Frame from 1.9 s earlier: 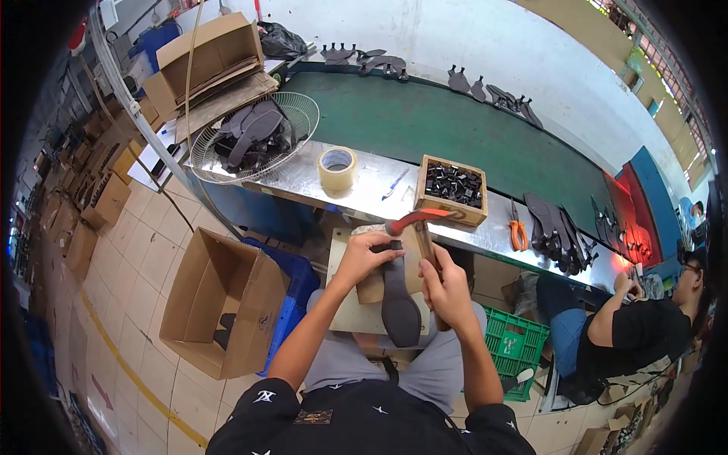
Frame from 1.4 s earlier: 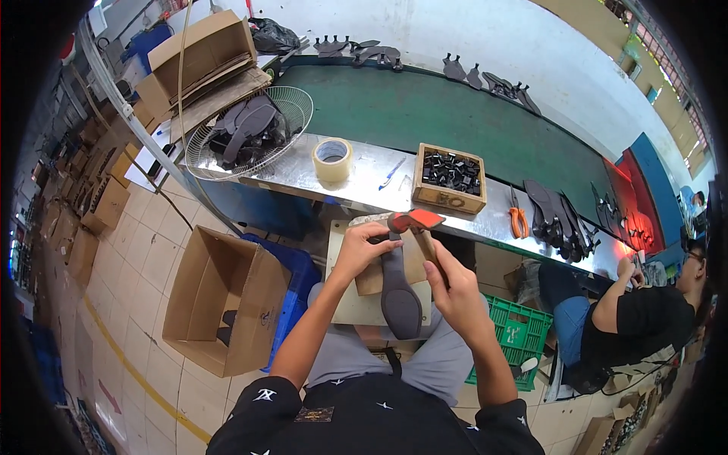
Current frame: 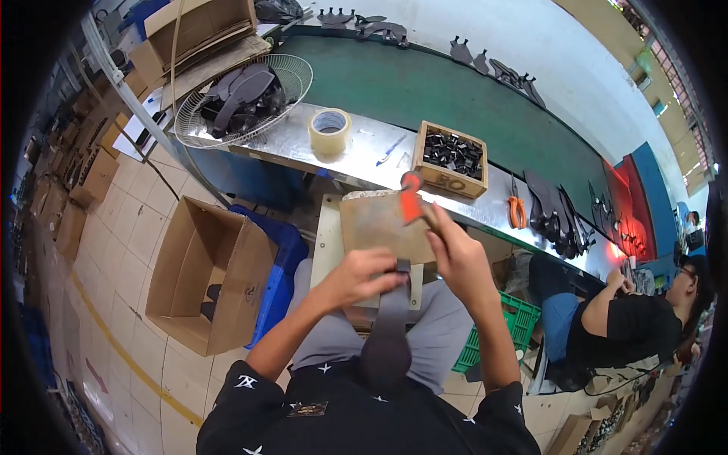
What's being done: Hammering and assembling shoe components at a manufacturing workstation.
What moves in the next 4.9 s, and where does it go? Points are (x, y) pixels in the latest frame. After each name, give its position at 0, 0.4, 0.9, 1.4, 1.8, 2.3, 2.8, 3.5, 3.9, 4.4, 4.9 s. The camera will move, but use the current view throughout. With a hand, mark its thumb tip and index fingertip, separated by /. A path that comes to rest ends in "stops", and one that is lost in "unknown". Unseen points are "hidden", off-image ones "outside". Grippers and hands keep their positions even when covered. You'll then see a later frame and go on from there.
red-headed hammer with wooden handle: (423, 213) (396, 251) (396, 251) (396, 251) (396, 251) (396, 251) (426, 279) (486, 352) (507, 314) (507, 268) (459, 220)
dark high-heel shoe sole: (390, 324) (392, 385) (393, 417) (252, 56) (244, 90) stops
dark high-heel shoe sole: hidden hidden hidden hidden (562, 204) (444, 161) (375, 246) (394, 237) stops
small black heel tip: hidden hidden hidden hidden hidden hidden hidden hidden (462, 158) (451, 254) (414, 224)
left hand: (398, 281)/(404, 270) (416, 354)/(419, 362) (431, 401)/(423, 412) (198, 64)/(179, 69) (292, 132)/(280, 109) (467, 224)/(460, 158) (382, 208)/(368, 172) (444, 156)/(441, 151) (466, 158)/(461, 156) (443, 254)/(431, 260) (399, 228)/(392, 218)
right hand: (430, 236)/(437, 203) (434, 348)/(413, 323) (443, 397)/(433, 378) (496, 253)/(490, 260) (565, 226)/(571, 226) (489, 197)/(475, 202) (435, 302)/(451, 297) (473, 348)/(470, 360) (491, 308)/(483, 310) (450, 272)/(461, 250) (424, 226)/(421, 223)

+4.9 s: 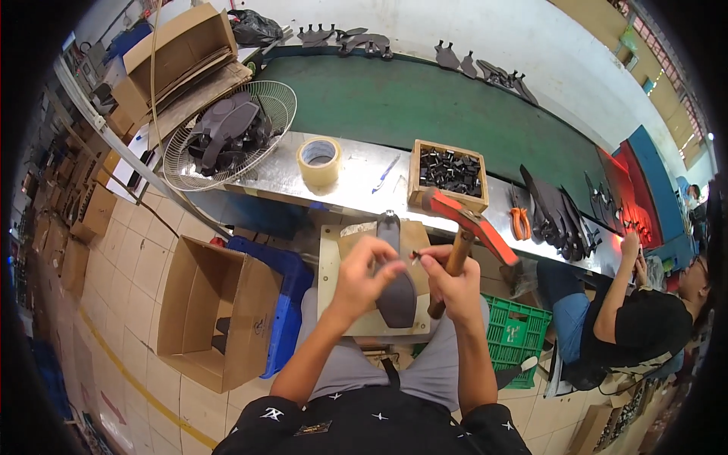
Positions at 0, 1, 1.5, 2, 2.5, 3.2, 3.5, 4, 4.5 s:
red-headed hammer with wooden handle: (461, 248) (404, 235) (422, 250) (437, 260) (442, 245) (404, 285) stops
dark high-heel shoe sole: (394, 276) (400, 293) (403, 297) (400, 297) (403, 330) (414, 430) (411, 453) outside (417, 437)
small black heel tip: (415, 256) (381, 243) (383, 242) (390, 244) (408, 288) (449, 396) (461, 430) (456, 431) (438, 391)
left hand: (400, 263)/(392, 253) (394, 250)/(394, 234) (395, 249)/(393, 238) (396, 269)/(362, 211) (404, 300)/(404, 291) (444, 408)/(449, 422) (452, 444)/(451, 454) (440, 449)/(439, 447) (441, 404)/(427, 415)
right hand: (425, 258)/(422, 255) (415, 246)/(413, 231) (426, 276)/(426, 254) (436, 292)/(438, 269) (445, 265)/(446, 236) (452, 401)/(440, 387) (462, 442)/(453, 418) (464, 439)/(449, 416) (470, 379)/(438, 364)

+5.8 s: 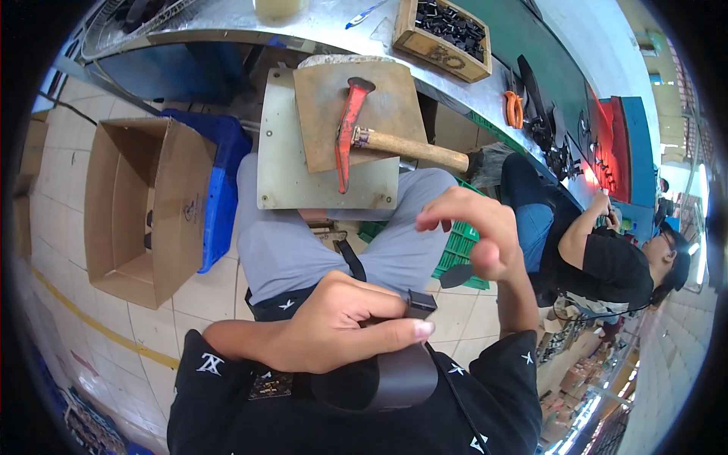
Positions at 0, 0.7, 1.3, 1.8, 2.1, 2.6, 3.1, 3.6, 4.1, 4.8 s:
dark high-heel shoe sole: (392, 373) (389, 335) (375, 305) (394, 299) (408, 323) (409, 333) (400, 337) (404, 342) (390, 330) (403, 341)
orange-handled pliers: (513, 102) (513, 102) (513, 102) (535, 116) (478, 264) (473, 283) (470, 292) (475, 282) (506, 104) (502, 93)
small black heel tip: (421, 303) (407, 263) (416, 248) (424, 237) (431, 258) (425, 269) (418, 274) (420, 275) (412, 263) (429, 278)
left hand: (415, 338)/(414, 339) (413, 292)/(412, 295) (428, 272)/(423, 288) (438, 257)/(434, 256) (442, 283)/(433, 292) (435, 295)/(427, 304) (432, 294)/(410, 306) (433, 300)/(412, 309) (426, 289)/(409, 305) (436, 298)/(434, 316)
right hand: (467, 284)/(425, 233) (459, 226)/(441, 243) (497, 178)/(480, 191) (532, 119)/(516, 111) (480, 288)/(468, 275) (491, 313)/(477, 296) (493, 320)/(477, 308) (497, 312)/(485, 304) (499, 111)/(505, 120) (470, 286)/(395, 278)

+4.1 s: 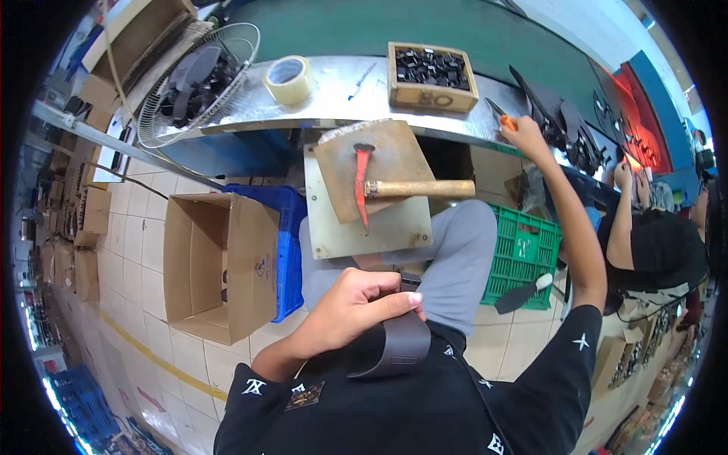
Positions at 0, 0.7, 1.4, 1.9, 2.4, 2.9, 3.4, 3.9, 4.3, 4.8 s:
red-headed hammer with wooden handle: (395, 189) (395, 189) (395, 189) (395, 189) (395, 189) (400, 191) (494, 268) (488, 276) (522, 233) (461, 149)
dark high-heel shoe sole: (403, 339) (410, 347) (411, 348) (273, 176) (192, 73) stops
dark high-heel shoe sole: hidden hidden hidden hidden (571, 102) (371, 213) (363, 179) (371, 191) stops
small black heel tip: (409, 280) (425, 289) (420, 289) hidden hidden hidden hidden hidden hidden hidden
small black heel tip: hidden hidden hidden hidden hidden hidden hidden hidden (461, 85) (414, 148)
left hand: (418, 297)/(414, 315) (433, 306)/(438, 323) (426, 304)/(438, 329) (190, 144)/(217, 144) (333, 106)/(301, 56) (357, 175)/(367, 167) (359, 150)/(303, 118) (450, 81)/(448, 75) (457, 79)/(454, 87) (378, 146)/(365, 127)
right hand: (501, 128)/(512, 133) (448, 288)/(398, 294) (445, 278)/(401, 298) (512, 179)/(508, 187) (586, 100)/(577, 104) (399, 191)/(431, 142) (480, 279)/(484, 282) (478, 270)/(474, 268) (509, 224)/(506, 218) (423, 149)/(421, 144)

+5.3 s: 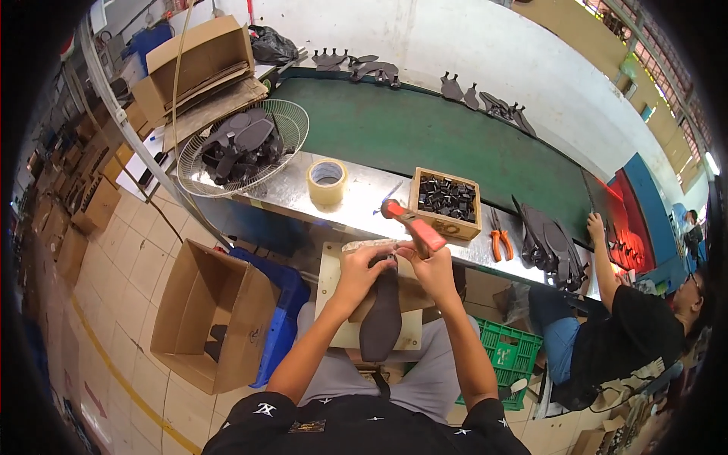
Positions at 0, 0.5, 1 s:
red-headed hammer with wooden handle: (419, 234) (388, 249) (424, 245)
small black heel tip: (392, 253) (375, 262) (382, 256)
right hand: (401, 249)/(401, 240) (397, 260)/(396, 247) (411, 264)/(412, 257)

